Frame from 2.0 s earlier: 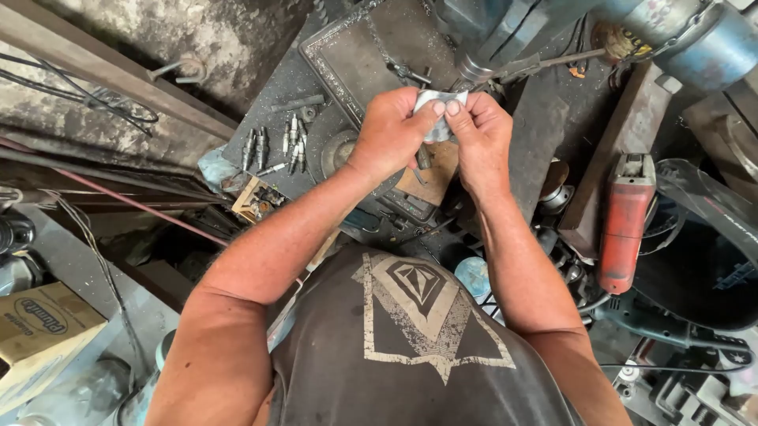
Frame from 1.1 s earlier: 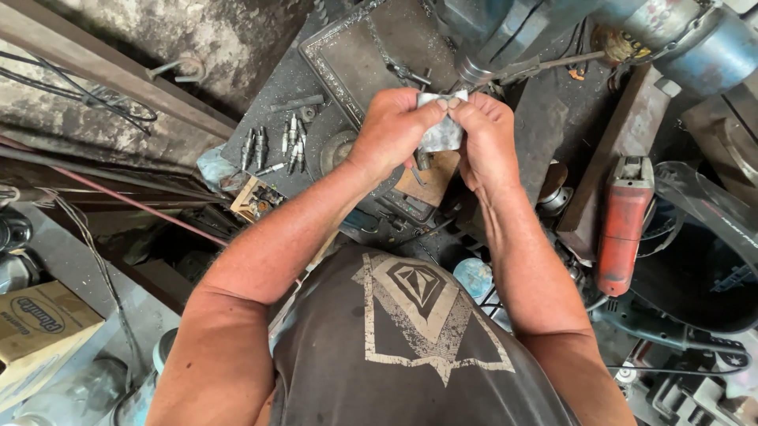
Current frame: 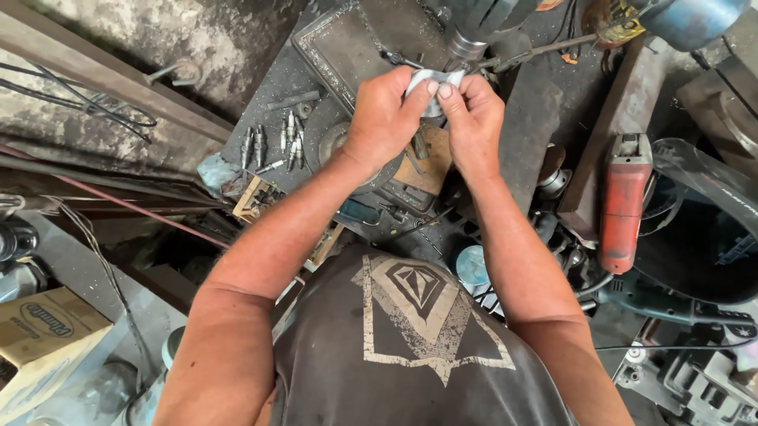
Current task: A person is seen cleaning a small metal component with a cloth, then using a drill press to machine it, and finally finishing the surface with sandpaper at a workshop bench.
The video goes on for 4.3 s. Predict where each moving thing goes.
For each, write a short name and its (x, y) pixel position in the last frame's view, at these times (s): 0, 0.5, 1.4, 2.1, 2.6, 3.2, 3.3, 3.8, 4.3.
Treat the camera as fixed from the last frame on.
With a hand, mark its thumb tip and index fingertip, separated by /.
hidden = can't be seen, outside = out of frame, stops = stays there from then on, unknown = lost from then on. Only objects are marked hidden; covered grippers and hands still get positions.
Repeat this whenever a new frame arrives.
small folded sheet of whitish-grey and tan sandpaper: (434, 89) (432, 90) (430, 135) (447, 94) (442, 101) (439, 102) (439, 102) (438, 102) (430, 110)
left hand: (434, 81)/(427, 97) (433, 83)/(430, 96) (425, 133)/(419, 112) (426, 97)/(424, 115) (433, 95)/(431, 109) (429, 95)/(428, 108) (430, 95)/(428, 108) (427, 93)/(427, 108) (425, 104)/(430, 103)
right hand: (442, 85)/(442, 95) (443, 86)/(442, 100) (439, 136)/(444, 144) (451, 94)/(452, 93) (440, 95)/(434, 101) (439, 92)/(435, 104) (439, 91)/(440, 108) (439, 92)/(440, 106) (443, 100)/(438, 98)

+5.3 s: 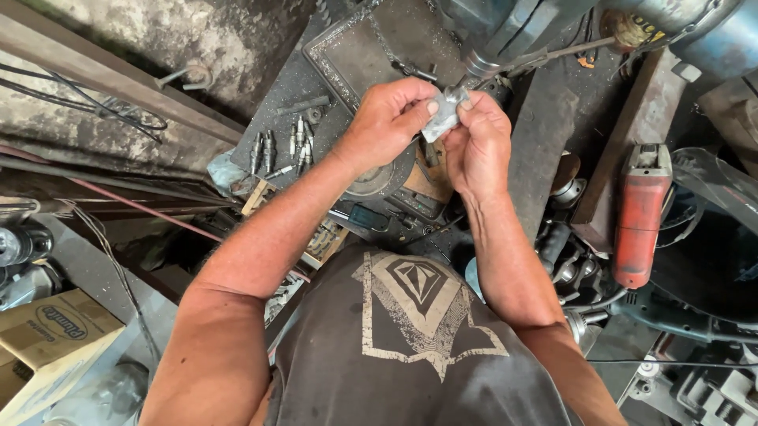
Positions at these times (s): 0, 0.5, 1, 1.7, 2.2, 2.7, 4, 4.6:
small folded sheet of whitish-grey and tan sandpaper: (442, 115) (442, 117) (442, 118) (455, 114) (451, 106) (451, 108) (461, 159) (477, 87)
left hand: (436, 106)/(446, 107) (435, 111)/(445, 110) (433, 109)/(446, 109) (438, 119)/(438, 118) (437, 101)/(435, 108) (436, 104)/(434, 112) (401, 172)/(407, 172) (406, 139)/(405, 127)
right hand: (460, 105)/(454, 104) (459, 109)/(454, 106) (461, 109)/(454, 106) (468, 105)/(464, 111) (457, 97)/(458, 108) (453, 99)/(455, 109) (475, 161)/(474, 150) (484, 97)/(478, 70)

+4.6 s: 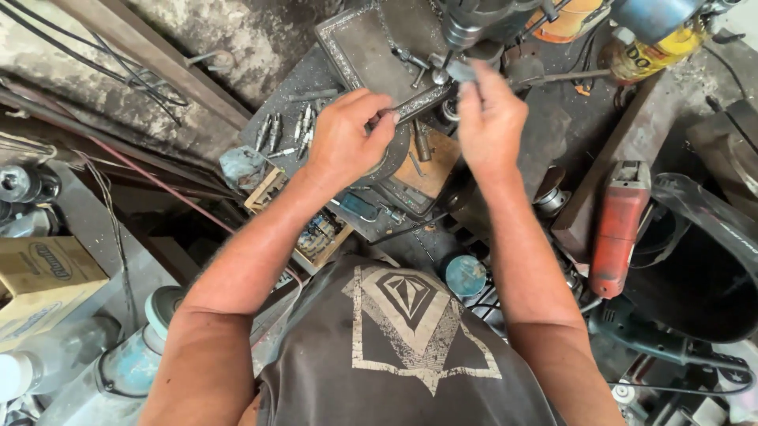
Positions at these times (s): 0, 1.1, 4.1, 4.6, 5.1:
small folded sheet of whitish-grey and tan sandpaper: (462, 71) hidden (385, 65) stops
bundle of reddish sanding belts: hidden hidden hidden (537, 193) (459, 138)
left hand: (393, 112)/(394, 103) (412, 87)/(414, 77) (365, 29)/(365, 6) (407, 119)/(411, 107) (445, 159)/(450, 126)
right hand: (468, 81)/(464, 56) (495, 77)/(475, 63) unknown

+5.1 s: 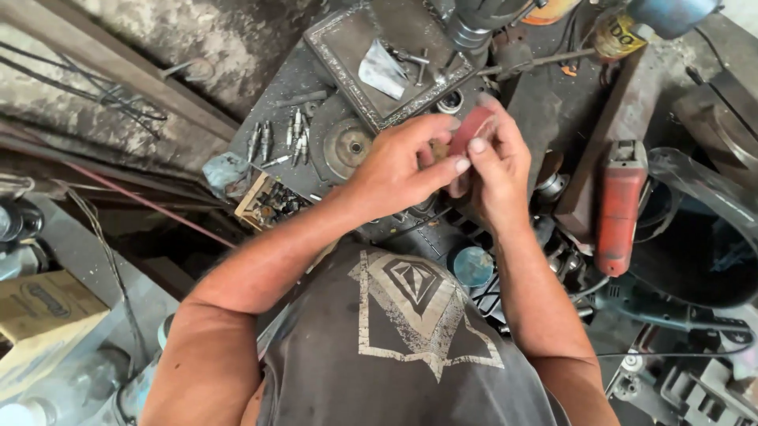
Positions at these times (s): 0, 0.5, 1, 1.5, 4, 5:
small folded sheet of whitish-grey and tan sandpaper: (383, 70) (383, 70) (383, 70) (383, 70) (391, 73) (419, 134)
bundle of reddish sanding belts: (469, 136) (458, 176) (474, 208) (602, 129) hidden hidden
left hand: (459, 160)/(462, 126) (447, 165)/(458, 145) (466, 194)/(471, 181) (449, 192)/(448, 193) (397, 94)/(389, 62) (421, 136)/(411, 111)
right hand: (485, 137)/(482, 100) (468, 171)/(475, 138) (492, 203)/(483, 169) (593, 132)/(625, 109) (690, 235)/(713, 225) (433, 124)/(423, 113)

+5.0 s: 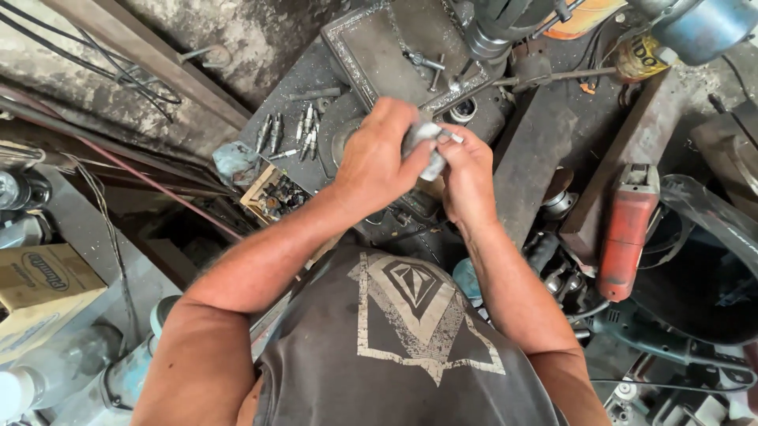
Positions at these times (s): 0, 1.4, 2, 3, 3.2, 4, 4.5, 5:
small folded sheet of whitish-grey and tan sandpaper: (426, 146) (439, 108) (438, 110) (456, 126) (451, 126) (447, 107) stops
left hand: (428, 147)/(421, 121) (439, 93)/(445, 81) (437, 96)/(444, 82) (450, 131)/(439, 115) (454, 139)/(450, 129) (449, 89)/(451, 94) stops
right hand: (442, 136)/(433, 123) (462, 96)/(458, 95) (462, 98)/(458, 96) (468, 132)/(461, 142) (444, 150)/(445, 137) (463, 93)/(473, 90) (462, 89)/(470, 79) (461, 87)/(470, 75)

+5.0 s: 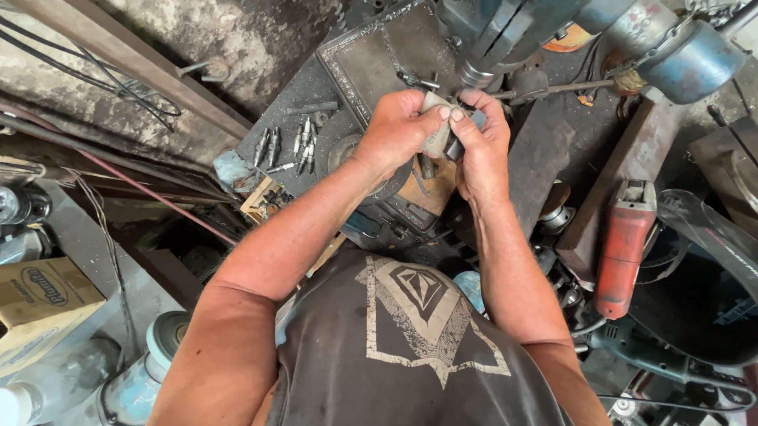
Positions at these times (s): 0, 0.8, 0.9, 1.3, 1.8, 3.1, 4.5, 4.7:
small folded sheet of whitish-grey and tan sandpaper: (443, 125) (447, 167) (446, 168) (436, 147) (438, 143) (435, 154) (379, 94) (383, 76)
left hand: (447, 109)/(450, 115) (426, 151)/(428, 144) (421, 163)/(424, 158) (432, 122)/(436, 121) (434, 119)/(438, 119) (415, 140)/(421, 138) (369, 73)/(365, 78) (376, 48)/(353, 39)
right hand: (458, 107)/(467, 95) (474, 165)/(474, 158) (471, 161)/(470, 161) (445, 120)/(446, 127) (448, 106)/(448, 123) (448, 155)/(447, 159) (529, 124)/(528, 132) (613, 85)/(617, 74)

